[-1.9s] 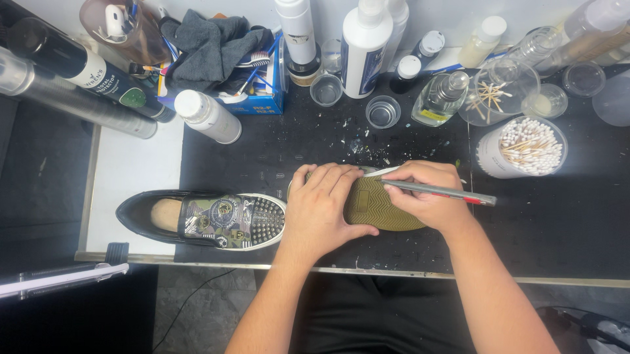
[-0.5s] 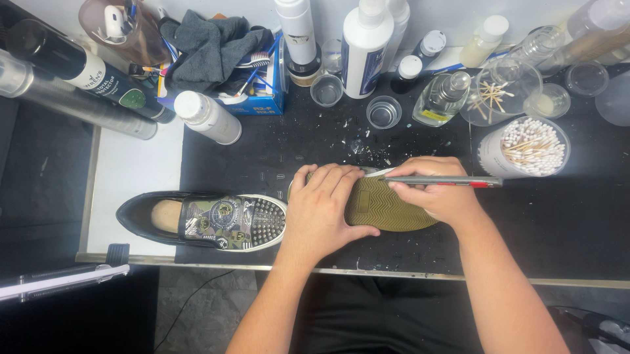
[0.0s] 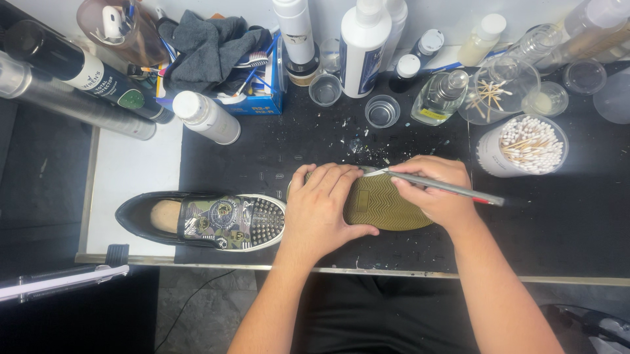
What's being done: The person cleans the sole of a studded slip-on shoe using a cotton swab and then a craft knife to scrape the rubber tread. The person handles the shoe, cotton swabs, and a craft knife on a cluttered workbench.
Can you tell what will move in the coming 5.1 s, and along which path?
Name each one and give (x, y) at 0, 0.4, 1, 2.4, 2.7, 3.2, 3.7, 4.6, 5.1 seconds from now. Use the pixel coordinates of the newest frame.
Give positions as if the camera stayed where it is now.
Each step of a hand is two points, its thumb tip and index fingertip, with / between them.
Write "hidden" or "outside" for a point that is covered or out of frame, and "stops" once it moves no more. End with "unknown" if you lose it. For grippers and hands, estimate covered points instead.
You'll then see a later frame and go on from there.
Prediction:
gray and red craft knife: (445, 187) (446, 182) (447, 184) (505, 210) (510, 233) (512, 224) (494, 199) (492, 189) (494, 189)
left hand: (375, 235)/(357, 172) (375, 236)/(357, 172) (375, 236)/(358, 171) (373, 237)/(380, 183) (370, 239)/(379, 211) (400, 252)/(405, 200) (369, 239)/(376, 171) stops
right hand: (395, 179)/(394, 169) (395, 190)/(394, 180) (395, 191)/(393, 180) (461, 189)/(456, 179) (475, 210)/(469, 201) (476, 197)/(476, 185) (440, 190)/(443, 184) (440, 191)/(438, 182) (439, 186)/(439, 177)

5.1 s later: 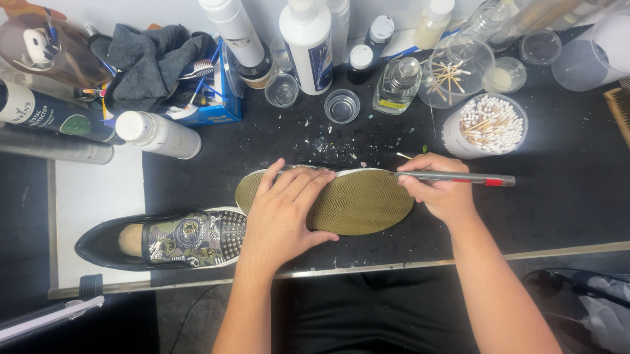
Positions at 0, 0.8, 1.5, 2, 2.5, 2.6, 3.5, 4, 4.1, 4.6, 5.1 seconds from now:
gray and red craft knife: (455, 177) (454, 194) (452, 197) (456, 193) (448, 198) (448, 197) (444, 197) (459, 195) stops

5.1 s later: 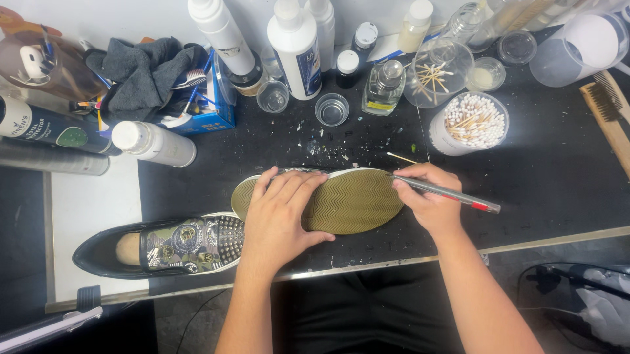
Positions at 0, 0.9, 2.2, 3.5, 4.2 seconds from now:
slip-on shoe with olive rubber sole showing: (319, 202) (320, 202) (322, 199) (373, 224) (379, 201)
gray and red craft knife: (444, 193) (457, 201) (471, 220) (444, 235) (375, 188)
left hand: (331, 242)/(324, 174) (331, 241)/(325, 175) (384, 300)/(387, 260) (350, 213)/(296, 178) (335, 230)/(310, 165)
right hand: (397, 180)/(400, 173) (416, 180)/(419, 172) (431, 196)/(437, 194) (402, 203)/(412, 192) (329, 196)/(321, 183)

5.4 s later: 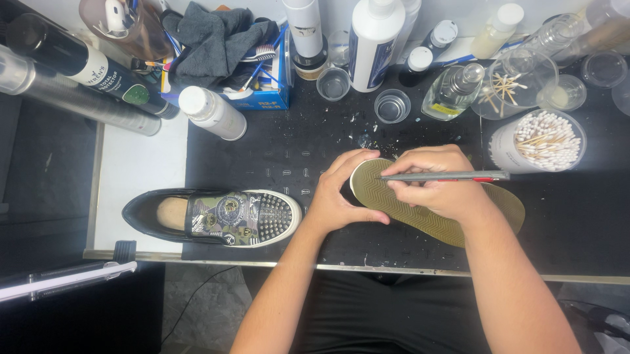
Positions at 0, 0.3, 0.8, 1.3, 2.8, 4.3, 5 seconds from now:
slip-on shoe with olive rubber sole showing: (437, 202) (437, 202) (436, 201) (436, 202) (407, 201) stops
gray and red craft knife: (443, 177) (443, 180) (436, 178) (441, 187) (513, 229) (470, 258) (485, 234)
left hand: (388, 223)/(376, 156) (388, 221)/(375, 154) (387, 221)/(376, 154) (385, 223)/(377, 155) (375, 227)/(375, 183) (385, 225)/(373, 181) (396, 233)/(379, 186)
right hand: (392, 184)/(386, 176) (389, 184)/(384, 171) (385, 183)/(382, 169) (391, 174)/(390, 162) (488, 201)/(491, 186) (432, 224)/(438, 211) (440, 217)/(437, 200)

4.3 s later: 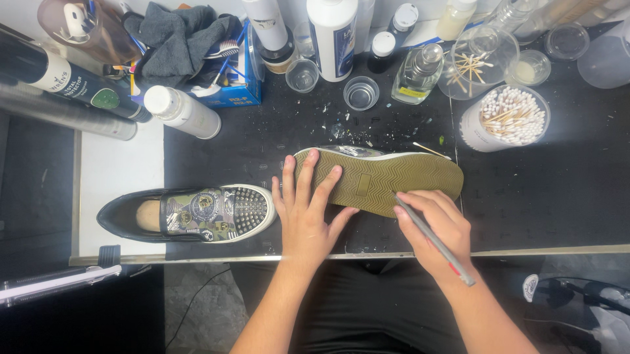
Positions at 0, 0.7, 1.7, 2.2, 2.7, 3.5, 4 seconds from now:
gray and red craft knife: (433, 239) (450, 215) (460, 182) (458, 179) (456, 176) (454, 175) (452, 168)
left hand: (355, 213)/(338, 169) (365, 220)/(343, 174) (375, 218)/(363, 152) stops
right hand: (397, 209)/(402, 194) (408, 201)/(403, 185) (409, 188)/(399, 180) (407, 186)/(398, 178) (409, 183)/(399, 178) (410, 180)/(400, 178) (409, 177)/(399, 174)

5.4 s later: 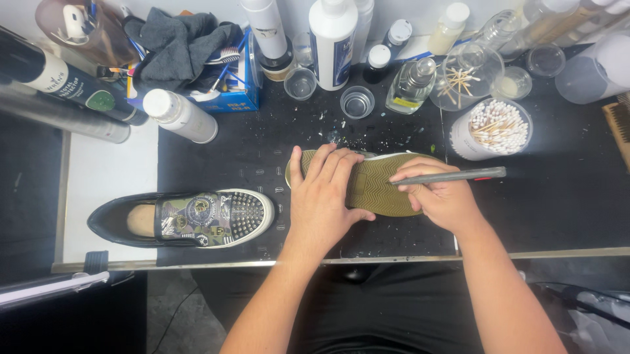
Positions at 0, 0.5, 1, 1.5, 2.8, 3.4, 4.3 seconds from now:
gray and red craft knife: (448, 177) (444, 211) (430, 235) (441, 227) (439, 233) (438, 230) (448, 212)
right hand: (403, 183)/(394, 178) (399, 202)/(396, 191) (394, 207)/(397, 194) (398, 204)/(398, 197) (395, 207)/(397, 199) (393, 215)/(391, 201) (400, 212)/(393, 203)

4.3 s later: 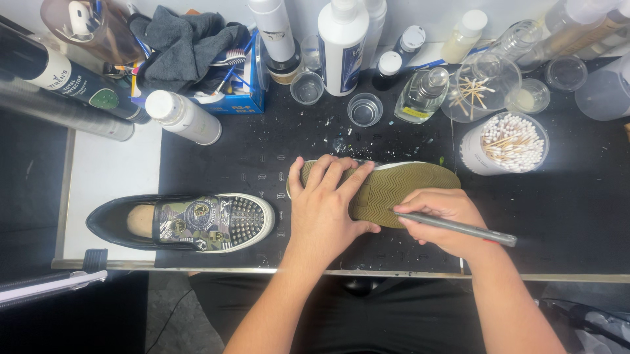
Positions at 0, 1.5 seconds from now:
slip-on shoe with olive rubber sole showing: (374, 193) (356, 205)
gray and red craft knife: (454, 226) (536, 211)
left hand: (375, 234)/(371, 165) (343, 241)/(338, 177)
right hand: (404, 223)/(398, 213) (497, 212)/(477, 205)

